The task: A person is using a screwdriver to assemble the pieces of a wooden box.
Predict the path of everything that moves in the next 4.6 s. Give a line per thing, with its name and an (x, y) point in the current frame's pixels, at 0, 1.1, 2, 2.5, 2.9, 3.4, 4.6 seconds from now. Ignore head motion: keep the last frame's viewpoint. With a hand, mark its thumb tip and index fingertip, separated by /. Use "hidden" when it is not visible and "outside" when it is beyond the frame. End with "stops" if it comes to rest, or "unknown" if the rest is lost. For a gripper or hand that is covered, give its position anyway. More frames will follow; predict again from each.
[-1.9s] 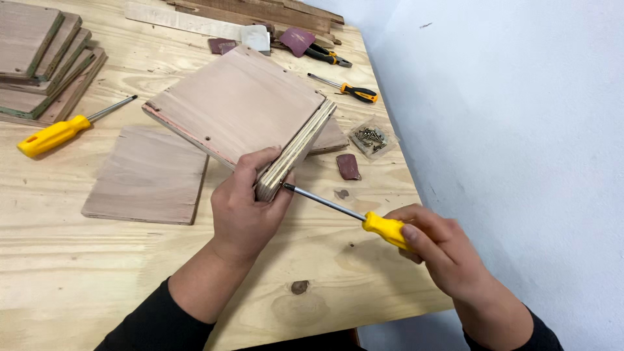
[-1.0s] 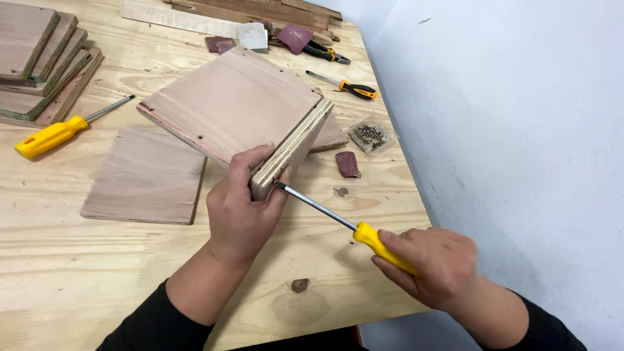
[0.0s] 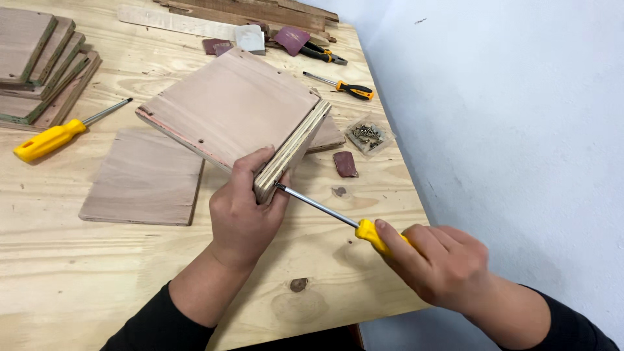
joined plywood box panels: (243, 116) (245, 116) (239, 117) (291, 130) (270, 129) (255, 129) (244, 127)
yellow-handled screwdriver: (366, 230) (378, 230) (391, 232) (349, 252) stops
left hand: (286, 173)/(267, 151) (287, 179)/(273, 154) (285, 179)/(277, 156) (305, 210)/(313, 189) (292, 222)/(246, 141) (244, 161)/(243, 142) (239, 165)/(238, 150)
right hand: (384, 245)/(380, 226) (374, 243)/(382, 219) (393, 249)/(383, 233) (367, 193)/(359, 170) (343, 128)/(330, 133) (367, 99)/(347, 112) (365, 137)/(367, 135)

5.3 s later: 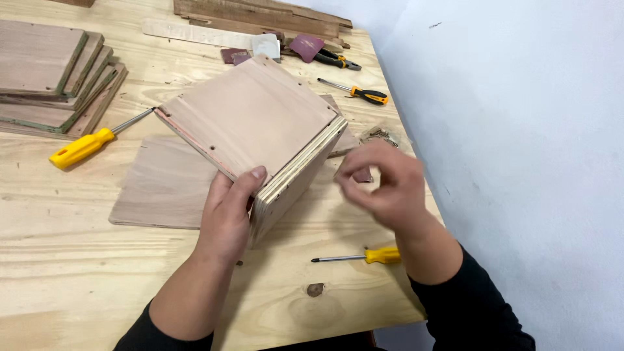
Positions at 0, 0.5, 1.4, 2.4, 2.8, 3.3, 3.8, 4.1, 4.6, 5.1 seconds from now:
joined plywood box panels: (258, 135) (252, 131) (256, 134) (235, 128) (234, 127) (218, 131) (224, 130) (220, 129) (225, 127) (226, 127)
yellow-handled screwdriver: (370, 256) (370, 256) (370, 256) (370, 256) (370, 256) (369, 256) (375, 281) (391, 263) (393, 221) (390, 219)
small brass screw: hidden (290, 200) (291, 200) (285, 189) (282, 186) (277, 179) (282, 182) (280, 182) (285, 182) (288, 183)
left hand: (259, 172)/(260, 158) (261, 177)/(260, 151) (261, 171)/(264, 152) (250, 168)/(248, 153) (253, 171)/(249, 153) (235, 167)/(231, 153) (243, 167)/(244, 158) (240, 169)/(243, 160) (244, 169)/(246, 162) (245, 169)/(248, 159)
right hand: (337, 171)/(346, 163) (295, 203)/(294, 209) (282, 213)/(296, 202) (288, 199)/(292, 183) (291, 184)/(295, 204) (367, 262)/(362, 242) (375, 242)/(386, 250) (406, 257)/(393, 250) (417, 241)/(427, 219) (415, 239)/(425, 218)

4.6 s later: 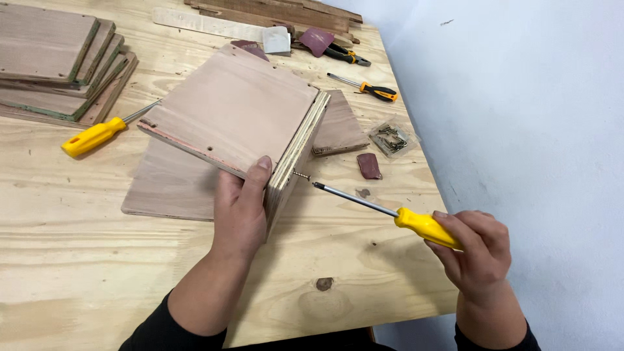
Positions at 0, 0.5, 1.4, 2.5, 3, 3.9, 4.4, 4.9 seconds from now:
joined plywood box panels: (244, 119) (245, 119) (248, 119) (251, 120) (250, 119) (257, 122) (272, 130) (269, 125)
yellow-handled screwdriver: (404, 217) (401, 215) (406, 221) (395, 223) (394, 224) (399, 230) (415, 211) (409, 227)
small brass screw: (302, 175) (303, 176) (307, 179) (305, 181) (306, 182) (311, 188) (318, 187) (326, 190)
left hand: (262, 161)/(263, 155) (264, 161)/(266, 151) (269, 162)/(274, 152) (273, 167)/(271, 186) (274, 169)/(269, 179) (283, 175)/(262, 226) (268, 156)/(274, 156) (290, 172)/(283, 163)
right hand: (431, 238)/(443, 216) (429, 235)/(441, 215) (421, 233)/(439, 221) (403, 235)/(399, 218) (398, 235)/(392, 217) (401, 238)/(407, 220) (415, 215)/(420, 202) (418, 241)/(406, 232)

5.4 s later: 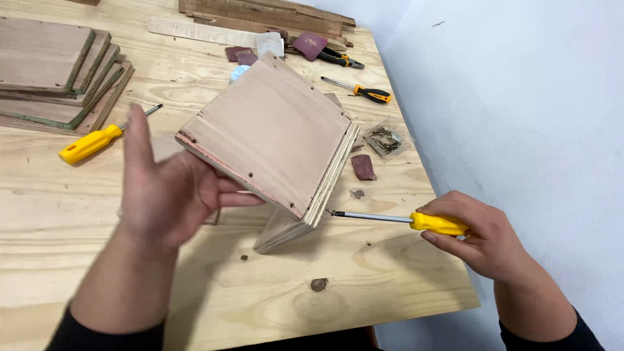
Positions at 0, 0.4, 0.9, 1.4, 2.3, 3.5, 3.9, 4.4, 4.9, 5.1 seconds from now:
joined plywood box panels: (273, 141) (260, 149) (227, 178) (222, 170) (203, 159) (214, 153) (231, 165) (264, 158) (278, 153) (287, 149)
yellow-handled screwdriver: (417, 221) (424, 221) (419, 194) (405, 197) (380, 168) (384, 184) (406, 193) (437, 199) (431, 208) (447, 203)
small brass screw: (330, 212) (330, 209) (317, 210) (316, 205) (292, 182) (297, 187) (309, 208) (337, 203) (339, 197) (351, 196)
left hand: (157, 120)/(254, 133) (202, 153)/(219, 140) (193, 189)/(201, 151) (187, 185)/(193, 150) (164, 170)/(172, 140) (179, 167)/(187, 139) (192, 172)/(203, 144) (229, 164)/(238, 140) (250, 155)/(258, 133) (256, 154)/(263, 130)
right hand: (424, 235)/(419, 218) (425, 227)/(427, 207) (426, 185)/(426, 182) (410, 204)/(406, 204) (382, 166)/(380, 160) (388, 194)/(385, 199) (405, 190)/(401, 170) (429, 209)/(437, 190) (438, 207)/(442, 205) (443, 206)/(464, 189)

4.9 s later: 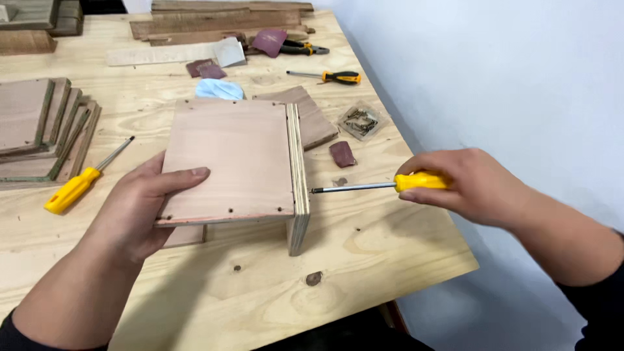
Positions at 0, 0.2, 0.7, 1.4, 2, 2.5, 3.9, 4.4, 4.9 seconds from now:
joined plywood box panels: (237, 164) (244, 158) (239, 162) (243, 137) (244, 137) (235, 148) (227, 136) (224, 132) (220, 134)
yellow-handled screwdriver: (401, 183) (411, 177) (404, 177) (393, 146) (390, 159) (395, 162) (374, 165) (374, 150) (374, 154)
small brass screw: (311, 191) (319, 189) (314, 188) (312, 157) (313, 168) (307, 167) hidden hidden hidden
left hand: (206, 173)/(214, 148) (210, 170)/(217, 144) (206, 175)/(214, 147) (216, 139)/(212, 122) (216, 147)/(222, 125) (204, 160)/(208, 140) (199, 141)/(205, 121) (195, 140)/(204, 119) (190, 140)/(198, 119)
right hand: (406, 182)/(411, 178) (406, 181)/(425, 159) (399, 180)/(404, 162) (394, 149)/(389, 133) (387, 159)/(399, 164) (390, 167)/(394, 144) (375, 165)/(378, 159) (370, 154)/(388, 146) (370, 161)/(390, 146)

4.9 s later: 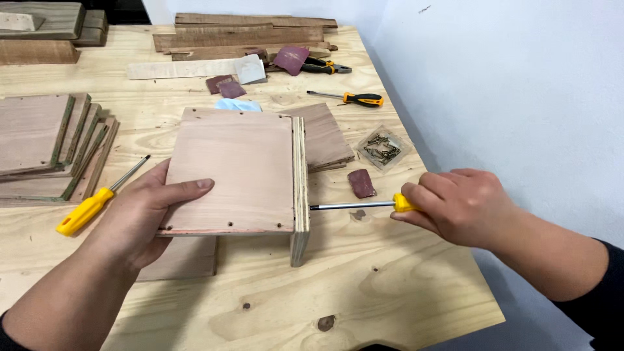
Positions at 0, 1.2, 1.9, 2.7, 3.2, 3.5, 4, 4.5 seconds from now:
joined plywood box panels: (240, 175) (236, 173) (234, 174) (237, 176) (235, 177) (230, 176) stops
yellow-handled screwdriver: (401, 203) (402, 228) (396, 220) (389, 230) (410, 160) (385, 148) (376, 143) (377, 143)
left hand: (208, 185)/(217, 156) (203, 184)/(214, 158) (202, 185)/(213, 161) (207, 183)/(215, 160) (202, 189)/(213, 160) (198, 184)/(208, 159) (196, 183)/(204, 160) (200, 182)/(211, 158)
right hand: (396, 211)/(419, 196) (405, 232)/(407, 216) (403, 213)/(403, 208) (391, 234)/(397, 251) (410, 176)/(411, 174) (390, 154)/(393, 139) (381, 146)/(385, 135) (377, 147)/(383, 135)

